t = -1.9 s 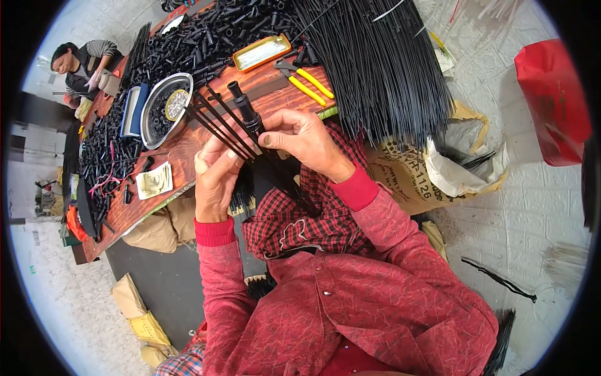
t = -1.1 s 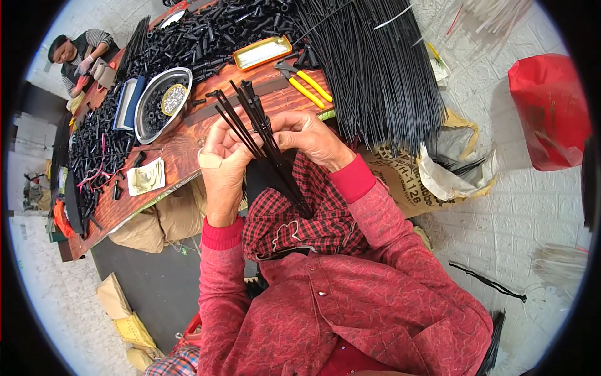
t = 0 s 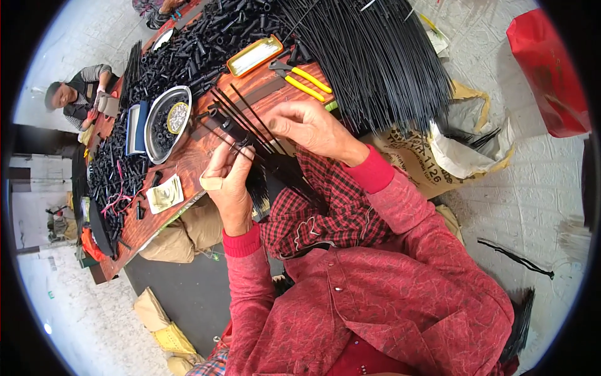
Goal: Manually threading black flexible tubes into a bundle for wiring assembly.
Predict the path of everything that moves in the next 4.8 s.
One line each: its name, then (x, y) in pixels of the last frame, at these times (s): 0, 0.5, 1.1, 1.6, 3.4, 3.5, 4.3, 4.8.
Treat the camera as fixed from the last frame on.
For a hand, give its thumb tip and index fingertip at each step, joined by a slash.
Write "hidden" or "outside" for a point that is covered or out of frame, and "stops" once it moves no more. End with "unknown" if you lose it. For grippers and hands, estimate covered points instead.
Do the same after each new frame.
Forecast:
black rod bundle with wired plastic hub: (264, 156) (262, 147) (263, 155) (260, 154) (283, 146) (283, 146) (283, 148) (287, 144)
left hand: (246, 152)/(236, 133) (248, 147)/(235, 131) (242, 151)/(230, 132) (238, 150)/(229, 137) (255, 134)/(248, 117) (255, 134)/(247, 117) (256, 137)/(247, 118) (263, 141)/(252, 116)
right hand: (266, 128)/(258, 131) (245, 128)/(258, 114) (260, 146)/(259, 135) (254, 147)/(248, 135) (273, 127)/(270, 114) (273, 126)/(269, 113) (271, 135)/(265, 115) (277, 130)/(271, 114)

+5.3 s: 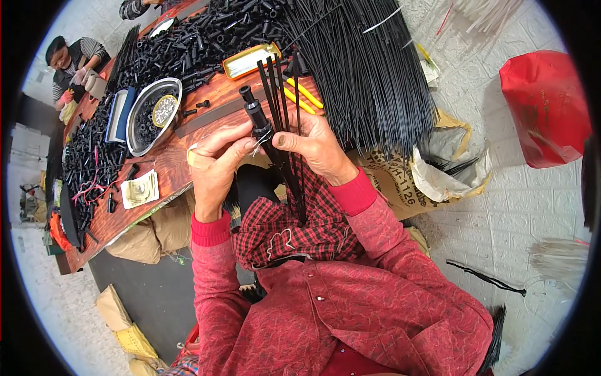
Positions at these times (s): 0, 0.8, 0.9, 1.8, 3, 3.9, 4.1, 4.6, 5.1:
black rod bundle with wired plastic hub: (277, 150) (266, 158) (264, 160) (221, 179) (231, 169) (219, 170) (219, 170) (214, 176) (215, 179)
left hand: (251, 143)/(248, 123) (253, 154)/(251, 106) (252, 156)/(249, 114) (205, 182)/(200, 156) (208, 168)/(200, 138) (196, 176)/(192, 149) (198, 176)/(192, 151) (193, 182)/(187, 156) (194, 182)/(189, 160)
right hand: (275, 139)/(266, 122) (269, 145)/(241, 123) (266, 144)/(241, 133) (218, 178)/(200, 159) (209, 130)/(217, 120) (225, 170)/(233, 162) (225, 171)/(230, 161) (219, 177)/(230, 170) (222, 178)/(232, 170)

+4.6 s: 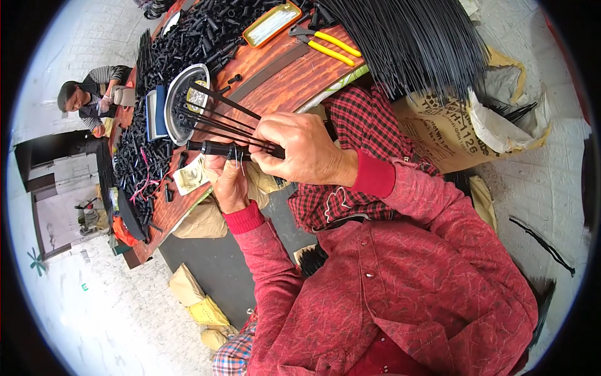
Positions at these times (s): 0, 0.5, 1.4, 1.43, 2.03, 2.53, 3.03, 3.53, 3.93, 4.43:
black rod bundle with wired plastic hub: (254, 150) (255, 153) (259, 141) (259, 141) (262, 142) (263, 140) (261, 147) (258, 158) (257, 155) (257, 150)
left hand: (234, 161)/(225, 136) (235, 160)/(227, 140) (239, 148)/(229, 122) (239, 148)/(229, 121) (243, 148)/(228, 122) (245, 149)/(235, 122) (241, 158)/(235, 131) (235, 169)/(228, 143) (233, 166)/(228, 140) (236, 158)/(230, 135)
right hand: (258, 151)/(268, 142) (262, 152)/(270, 142) (260, 139)/(268, 131) (261, 139)/(269, 131) (263, 142)/(271, 134) (265, 139)/(268, 133) (264, 145)/(266, 138) (263, 148)/(267, 140) stops

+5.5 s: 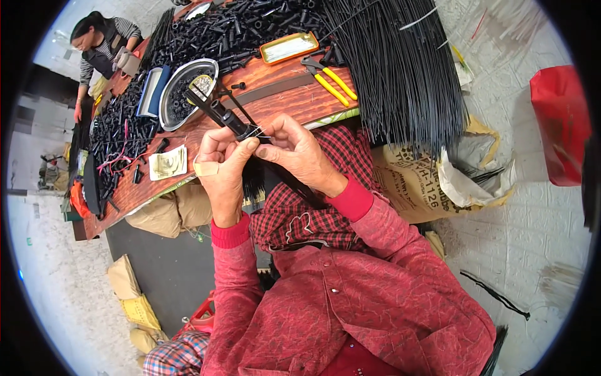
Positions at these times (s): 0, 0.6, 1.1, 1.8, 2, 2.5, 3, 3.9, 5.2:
black rod bundle with wired plastic hub: (262, 146) (274, 139) (286, 138) (317, 136) (287, 139) (258, 156) (243, 183) (233, 189) (239, 175)
left hand: (251, 140)/(237, 130) (254, 138)/(253, 114) (257, 132)/(251, 100) (312, 148)/(284, 102) (282, 140)/(257, 108) (245, 153)/(237, 129) (230, 181)/(223, 159) (218, 193)/(209, 167) (222, 178)/(216, 155)
right hand: (260, 149)/(263, 136) (279, 133)/(276, 122) (294, 123)/(281, 113) (333, 124)/(309, 110) (293, 134)/(287, 122) (261, 156)/(263, 145) (244, 185)/(248, 176) (237, 190)/(241, 181) (244, 182)/(247, 170)

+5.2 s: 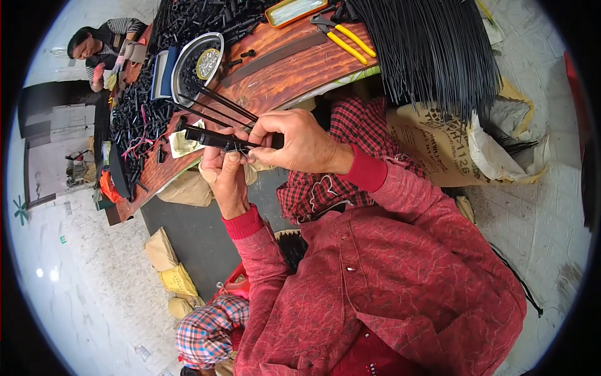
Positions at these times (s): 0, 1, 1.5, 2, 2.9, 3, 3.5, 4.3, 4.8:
black rod bundle with wired plastic hub: (252, 147) (249, 128) (251, 128) (254, 131) stops
left hand: (233, 153)/(227, 129) (235, 126)/(229, 111) (236, 126)/(229, 111) (240, 129)/(229, 117) (238, 132)/(231, 117) (239, 131)/(230, 115) (241, 129)/(229, 116) (239, 129)/(228, 115) (238, 135)/(231, 113)
right hand: (258, 154)/(260, 141) (253, 130)/(254, 122) (251, 132)/(253, 123) (252, 136)/(255, 126) (257, 134)/(261, 128) (257, 135)/(261, 128) (256, 138)/(261, 128) (258, 128)/(262, 126) (249, 127)/(260, 129)

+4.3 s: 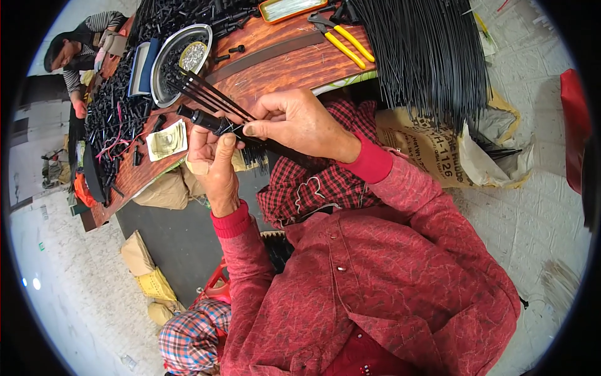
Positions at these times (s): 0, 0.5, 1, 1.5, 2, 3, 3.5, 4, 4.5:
black rod bundle with wired plastic hub: (248, 134) (247, 135) (240, 136) (238, 144) (235, 143) (236, 145) (237, 145) (240, 138) (241, 138)
left hand: (230, 132)/(217, 115) (230, 138)/(221, 113) (228, 144)/(218, 117) (222, 152)/(209, 120) (215, 153)/(209, 124) (214, 153)/(212, 129) (218, 159)/(212, 128) (231, 159)/(215, 119) (229, 141)/(204, 116)
right hand: (251, 131)/(255, 128) (243, 129)/(252, 132) (235, 138)/(249, 134) (236, 149)/(249, 141) (234, 149)/(247, 136) (235, 149)/(243, 136) (237, 152)/(242, 137) (238, 144)/(244, 133) (234, 143)/(237, 128)

